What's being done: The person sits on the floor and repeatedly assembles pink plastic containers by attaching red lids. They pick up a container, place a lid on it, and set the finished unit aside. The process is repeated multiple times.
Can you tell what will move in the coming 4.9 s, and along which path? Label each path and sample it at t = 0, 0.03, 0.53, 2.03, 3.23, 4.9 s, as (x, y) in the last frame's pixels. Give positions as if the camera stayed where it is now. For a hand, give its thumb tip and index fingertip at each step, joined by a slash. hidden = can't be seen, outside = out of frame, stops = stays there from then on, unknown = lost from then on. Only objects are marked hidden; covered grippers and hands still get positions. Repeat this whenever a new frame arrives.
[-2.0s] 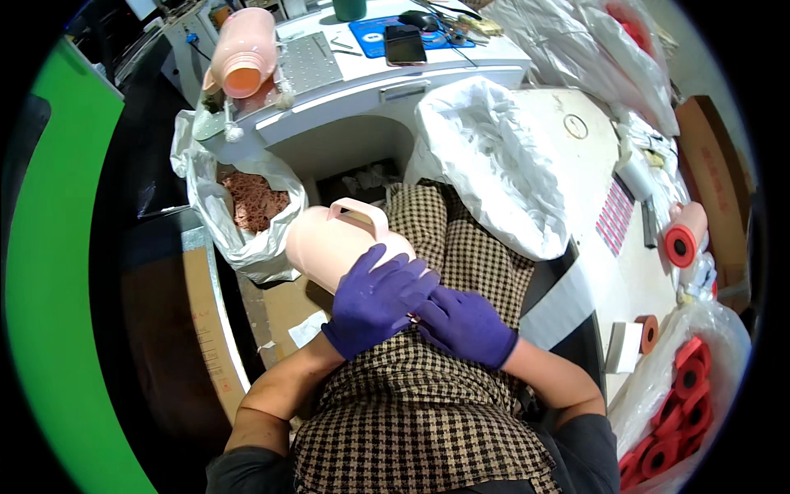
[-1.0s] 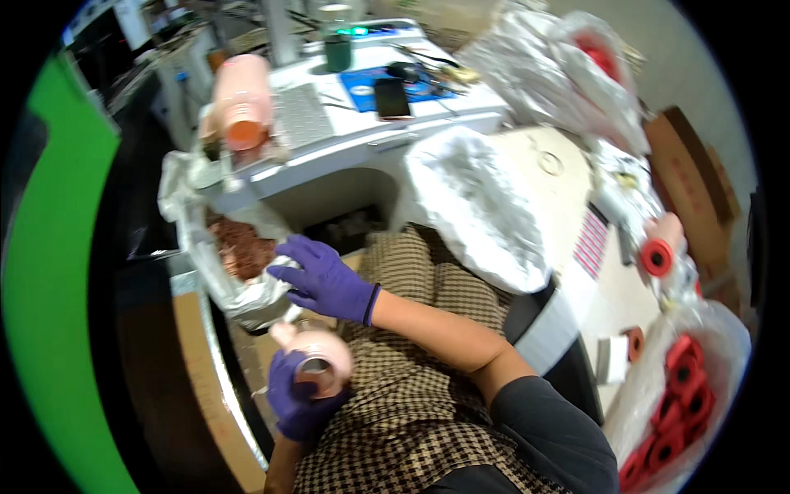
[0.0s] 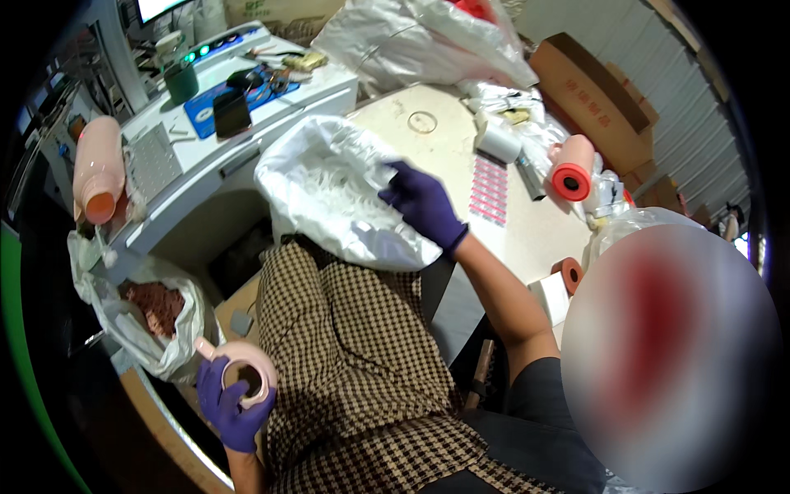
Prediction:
pink plastic jug: (243, 372) (242, 373) (226, 375) (253, 315) (329, 319) (95, 179)
pink plastic jug: (99, 168) (99, 168) (99, 168) (99, 168) (99, 168) (374, 299)
small label sticker: hidden hidden hidden hidden (343, 280) (319, 306)
left hand: (267, 389)/(242, 388) (266, 388)/(240, 384) (263, 380)/(217, 358) (299, 370)/(295, 351) (330, 395)/(355, 396) (133, 205)/(105, 193)
right hand: (382, 195)/(379, 174) (376, 197)/(370, 175) (295, 361)/(290, 348) (368, 348)/(357, 338) (350, 267)/(354, 271) (468, 295)/(462, 277)

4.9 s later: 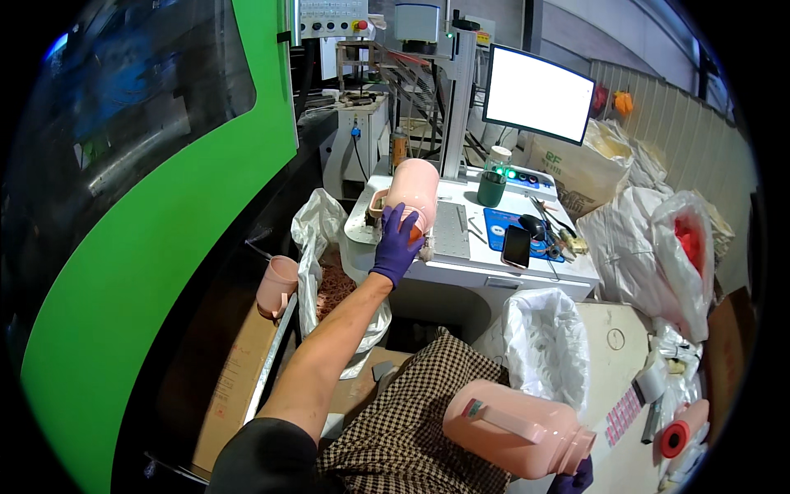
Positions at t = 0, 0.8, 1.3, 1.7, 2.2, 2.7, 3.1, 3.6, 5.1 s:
pink plastic jug: (515, 430) (542, 431) (450, 415) (473, 426) (515, 423) (508, 404) (516, 429) (510, 444) (676, 371)
red screw lid: hidden hidden hidden hidden (563, 428) (549, 422) (550, 469) (549, 488) (672, 376)
small label sticker: (475, 409) hidden hidden hidden hidden (479, 461) hidden hidden hidden
left hand: (422, 241)/(414, 215) (475, 444)/(511, 394) (410, 344)/(417, 331) (420, 364)/(420, 357) (414, 389)/(418, 383) (408, 389)/(409, 378) (408, 387)/(412, 377) (418, 403)/(426, 394) (454, 430)/(463, 419)
right hand: (563, 469)/(568, 457) (490, 464)/(501, 435) unknown

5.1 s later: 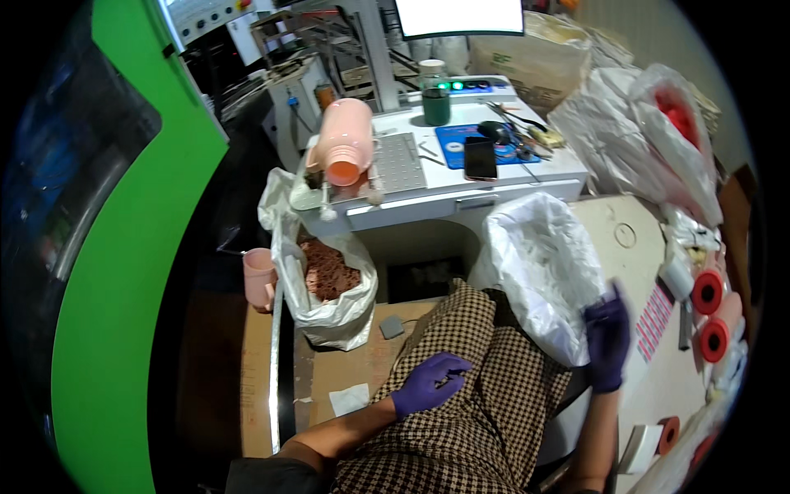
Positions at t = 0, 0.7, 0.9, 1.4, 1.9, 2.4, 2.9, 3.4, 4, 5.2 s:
small trimming knife: hidden hidden (424, 302) (423, 303) (432, 287) (441, 273) (439, 274) (439, 274) (539, 308) hidden
left hand: (461, 382)/(468, 367) (431, 362)/(438, 362) (436, 359)/(443, 358) (439, 362)/(445, 360) (429, 356)/(440, 351) (431, 356)/(442, 348) (434, 356)/(446, 348) (436, 357)/(448, 350) (389, 344)/(397, 328) unknown
right hand: (618, 313)/(613, 289) (434, 299)/(421, 292) (444, 293)/(428, 288) (446, 291)/(430, 286) (459, 287)/(444, 277) (468, 280)/(450, 272) (469, 280)/(452, 273) (469, 281)/(453, 274) (503, 339)/(526, 297) unknown

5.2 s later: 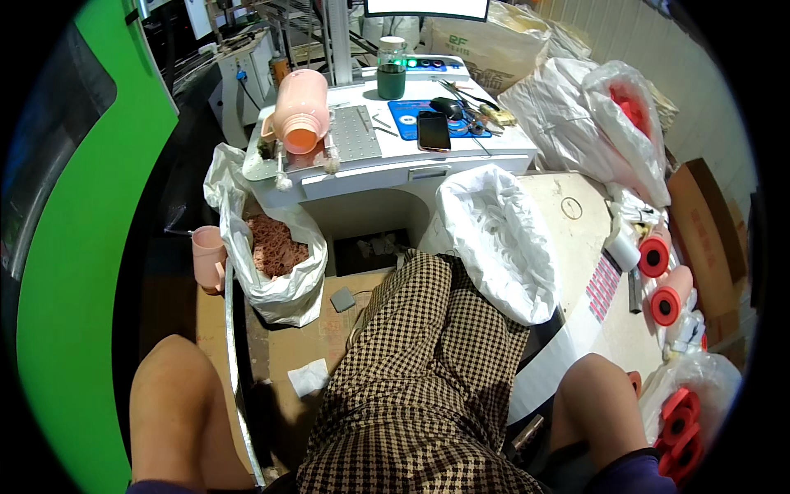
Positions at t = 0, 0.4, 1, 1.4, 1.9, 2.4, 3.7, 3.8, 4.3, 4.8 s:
pink plastic jug: (209, 258) (209, 258) (209, 258) (193, 256) (182, 314) (238, 314) (361, 339) (360, 335) (392, 330) (362, 322)
pink plastic sprue: hidden hidden hidden hidden hidden (234, 300) hidden hidden hidden (431, 362)

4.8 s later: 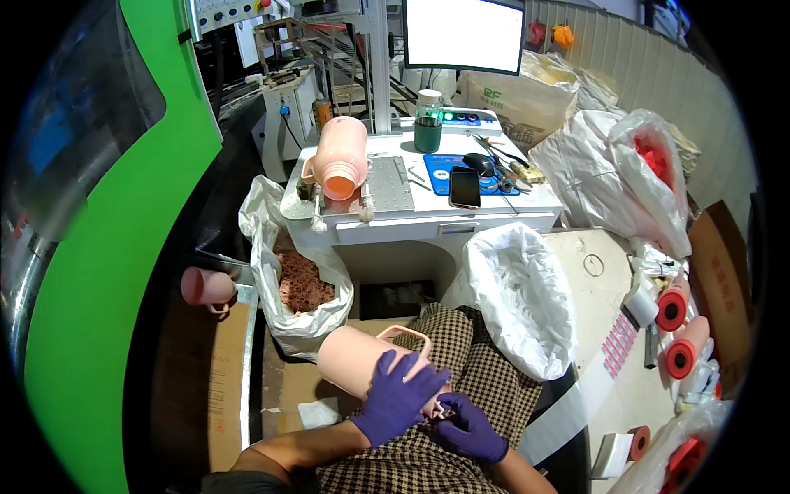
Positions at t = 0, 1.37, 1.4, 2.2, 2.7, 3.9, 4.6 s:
pink plastic jug: (377, 367) (342, 384) (342, 383) (359, 369) (370, 359) (360, 358) (358, 360)
translucent gasket ring: hidden hidden hidden hidden (445, 340) (388, 377) hidden
left hand: (429, 409)/(446, 375) (369, 412)/(344, 406) (367, 412)/(342, 407) (384, 395)/(367, 381) (391, 379)/(374, 349) (395, 390)/(394, 354) (398, 398)/(401, 354)
right hand: (435, 425)/(435, 407) (352, 319)/(349, 286) (363, 322)/(357, 294) (529, 331)/(527, 327) (463, 358)/(461, 342) (392, 389)/(388, 383) (398, 407)/(394, 395)

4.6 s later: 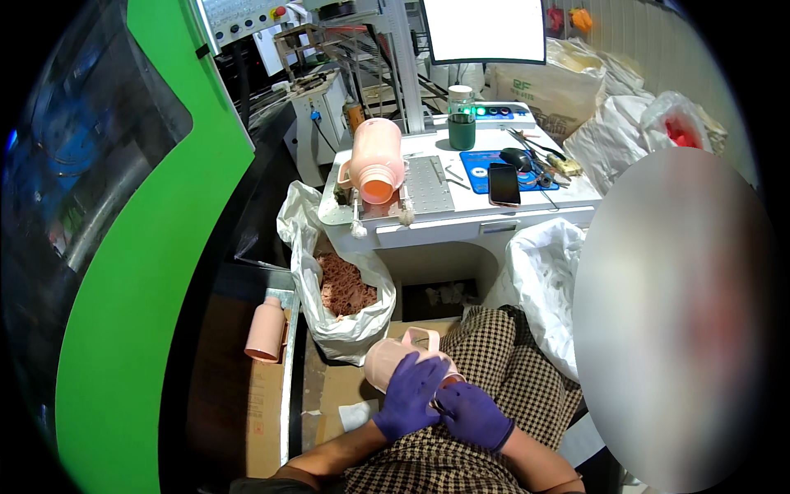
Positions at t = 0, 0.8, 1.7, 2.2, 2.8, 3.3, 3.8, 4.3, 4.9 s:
pink plastic jug: (377, 161) (377, 161) (377, 161) (377, 161) (385, 156) (548, 352) (529, 410) (522, 389) (460, 374)
pink plastic jug: (405, 366) (497, 377) (498, 375) (493, 374) (327, 350) (365, 184) (376, 161) (421, 168) hidden
small label sticker: hidden (649, 368) (526, 350) hidden hidden (508, 317) (481, 390) hidden hidden
left hand: (443, 403)/(448, 359) (435, 403)/(465, 423) (453, 419)/(478, 428) (455, 448)/(480, 461) (310, 400)/(283, 381) (390, 243)/(368, 220) (400, 196)/(384, 170) (494, 399)/(507, 343) (436, 300)/(452, 286)
right hand: (442, 412)/(439, 400) (648, 384)/(654, 378) (536, 345)/(536, 351) (517, 340)/(540, 319) (404, 198)/(396, 191) (584, 408)/(599, 391) (583, 440)/(593, 425) (510, 408)/(512, 387) unknown

